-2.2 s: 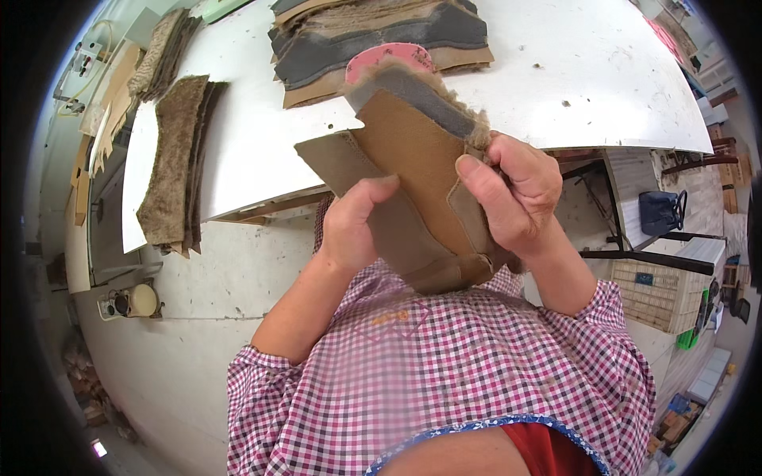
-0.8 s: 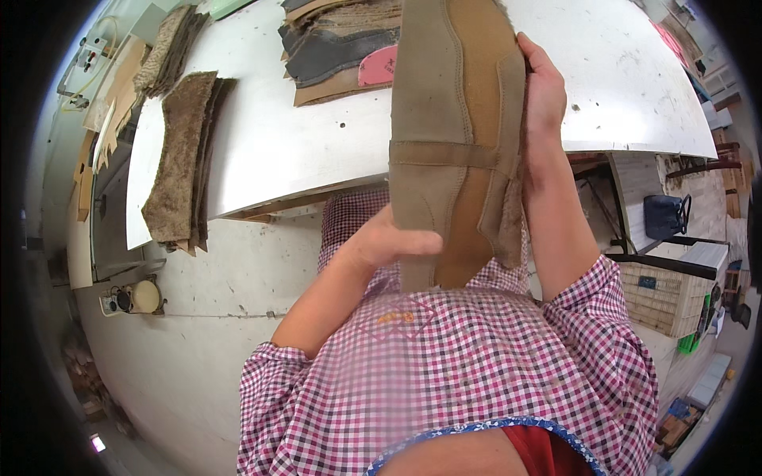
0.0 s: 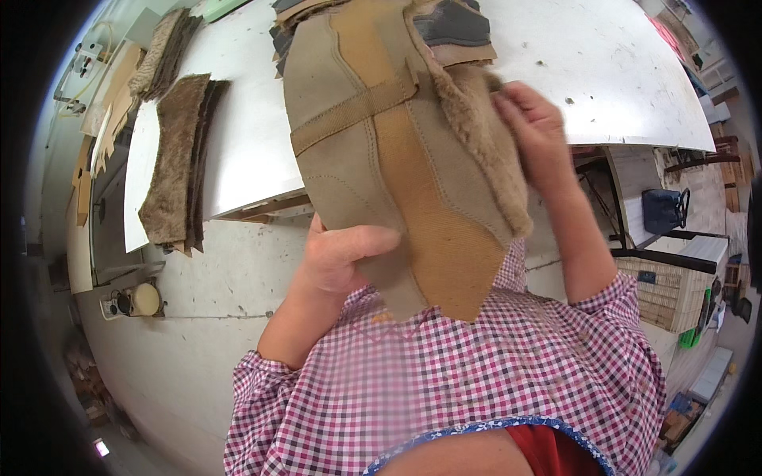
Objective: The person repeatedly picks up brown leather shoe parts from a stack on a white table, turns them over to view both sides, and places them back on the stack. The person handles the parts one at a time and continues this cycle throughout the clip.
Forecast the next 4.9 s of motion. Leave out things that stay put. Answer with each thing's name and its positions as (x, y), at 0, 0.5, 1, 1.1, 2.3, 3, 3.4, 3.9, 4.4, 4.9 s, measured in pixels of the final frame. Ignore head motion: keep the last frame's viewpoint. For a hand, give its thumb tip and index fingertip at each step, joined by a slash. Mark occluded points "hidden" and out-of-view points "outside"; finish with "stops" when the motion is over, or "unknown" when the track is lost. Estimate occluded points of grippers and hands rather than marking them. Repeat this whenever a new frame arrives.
brown fur-lined leather shoe part: (393, 143) (368, 137) (356, 120) (359, 122) (377, 124) (391, 110) (423, 111) (452, 119) (369, 113) (357, 113)
left hand: (390, 235)/(401, 178) (390, 212)/(384, 196) (368, 211)/(378, 165) (369, 210)/(378, 167) (419, 194)/(405, 157) (445, 200)/(425, 165) (464, 223)/(448, 190) (465, 240)/(447, 204) (389, 156)/(380, 124) (381, 158)/(373, 129)
right hand: (493, 101)/(480, 103) (519, 81)/(506, 73) (457, 193)/(469, 174) (462, 196)/(472, 180) (461, 177)/(461, 163) (476, 157)/(470, 150) (516, 93)/(504, 101) (544, 61)/(530, 95) (477, 162)/(481, 147) (455, 195)/(480, 200)

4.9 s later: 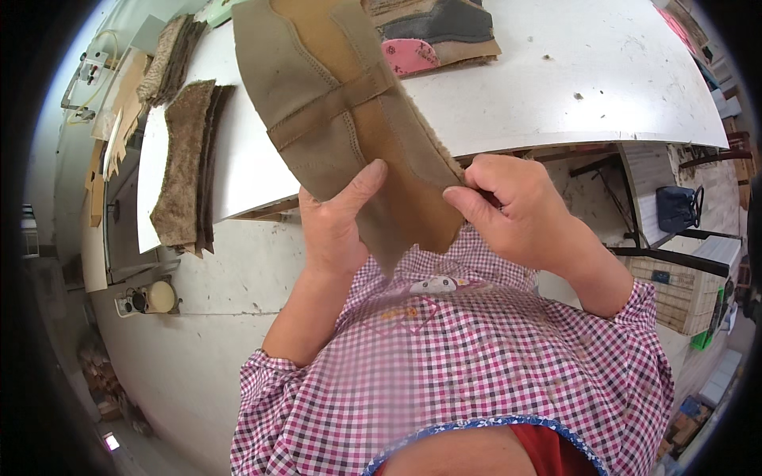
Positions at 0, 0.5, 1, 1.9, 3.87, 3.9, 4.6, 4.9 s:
brown fur-lined leather shoe part: (351, 119) (317, 67) (431, 111) (415, 137) (416, 146) (415, 141) (188, 137) (191, 156)
left hand: (376, 164)/(370, 134) (337, 106)/(331, 90) (421, 155)/(412, 141) (333, 116)/(325, 120) (376, 133)/(368, 94) (379, 132)/(372, 92) (163, 124)/(166, 143) (170, 149)/(163, 156)
right hand: (455, 201)/(481, 205) (432, 113)/(430, 167) (446, 93)/(445, 90) (460, 145)/(454, 127) (481, 136)/(496, 87) (481, 134)/(496, 85) (535, 111)/(528, 98) (527, 107)/(523, 96)

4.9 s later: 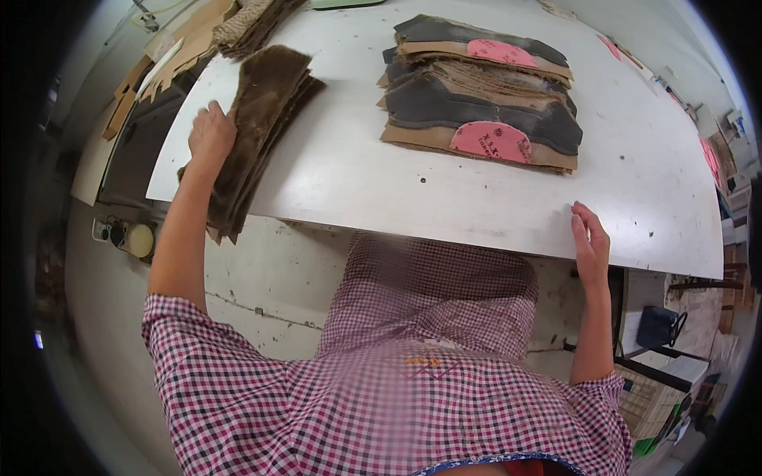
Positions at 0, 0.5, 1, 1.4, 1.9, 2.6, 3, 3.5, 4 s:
brown fur-lined leather shoe part: (483, 125) (485, 126) (510, 163) (611, 236) (491, 202) (474, 153) (490, 223) (502, 226) (488, 216)
left hand: (229, 110)/(217, 112) (431, 107)/(424, 93) (502, 155)/(507, 152) (479, 140)/(482, 130) (475, 158)/(509, 156) (504, 232)/(503, 187) (450, 217)/(478, 214) (473, 264)/(504, 235) (464, 248)/(496, 228)
right hand: (577, 219)/(576, 208) (515, 128)/(503, 133) (509, 151)/(504, 153) (637, 241)/(621, 211) (559, 248)/(544, 214) (497, 268)/(510, 233) (571, 250)/(556, 233) (540, 222)/(529, 217) (566, 253)/(572, 241)

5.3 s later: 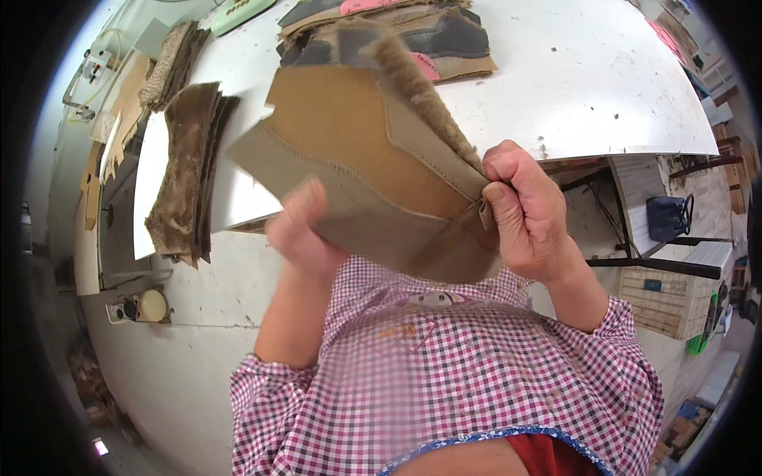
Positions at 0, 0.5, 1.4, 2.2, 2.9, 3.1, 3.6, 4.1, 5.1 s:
brown fur-lined leather shoe part: (381, 173) (374, 171) (396, 189) (372, 180) (384, 174) (393, 182) (413, 197) (426, 184) (407, 147)
left hand: (296, 189)/(336, 121) (306, 152)/(352, 123) (329, 169)/(371, 143) (310, 173)/(346, 134) (349, 173)/(392, 146) (361, 176)/(397, 153) (384, 187)/(420, 166) (387, 184)/(422, 154) (396, 247)/(420, 186)
right hand: (488, 181)/(488, 183) (475, 145)/(455, 114) (454, 118)/(456, 99) (455, 215)/(465, 197) (449, 187)/(455, 178) (454, 187)/(462, 181) (466, 188)/(498, 202) (486, 149)/(502, 186) (507, 128)/(483, 128)

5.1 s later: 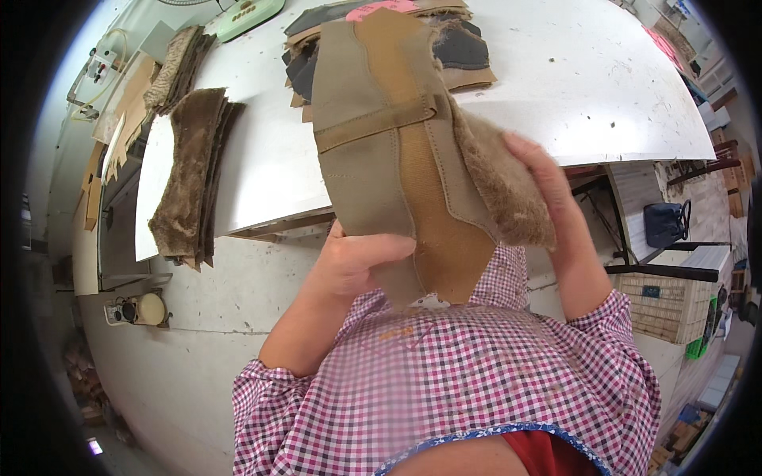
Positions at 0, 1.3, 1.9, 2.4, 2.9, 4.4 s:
brown fur-lined leather shoe part: (411, 155) (378, 137) (376, 132) (392, 134) (413, 133) (418, 111)
left hand: (399, 249)/(423, 192) (392, 230)/(404, 190) (422, 209)/(415, 176) (440, 219)/(429, 187) (463, 228)/(450, 195) (347, 151)/(359, 133)
right hand: (507, 137)/(483, 136) (474, 216)/(482, 203) (466, 198)/(475, 188) (468, 200)/(477, 193) (489, 180)/(485, 188) (506, 44)/(476, 59)

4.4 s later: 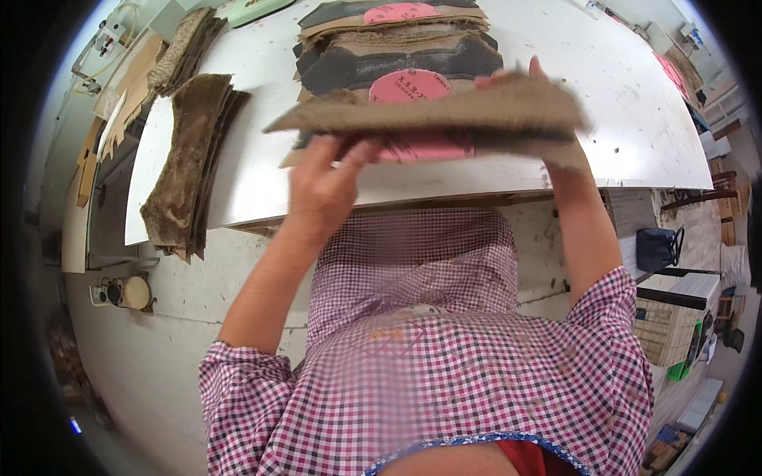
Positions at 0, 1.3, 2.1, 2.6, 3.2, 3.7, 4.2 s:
brown fur-lined leather shoe part: (435, 121) (431, 170) (427, 169) (420, 168) (421, 165) (215, 106) (188, 153)
left hand: (357, 153)/(373, 136) (340, 149)/(335, 137) (328, 144)/(328, 129) (453, 180)/(435, 133) (406, 147)/(401, 110) (201, 94)/(201, 95) (170, 134)/(159, 142)
right hand: (529, 65)/(499, 76) (424, 190)/(433, 152) (470, 170)/(490, 128) (476, 168)/(494, 126) (501, 168)/(521, 132) (537, 158)/(541, 137) (534, 148)/(536, 135)

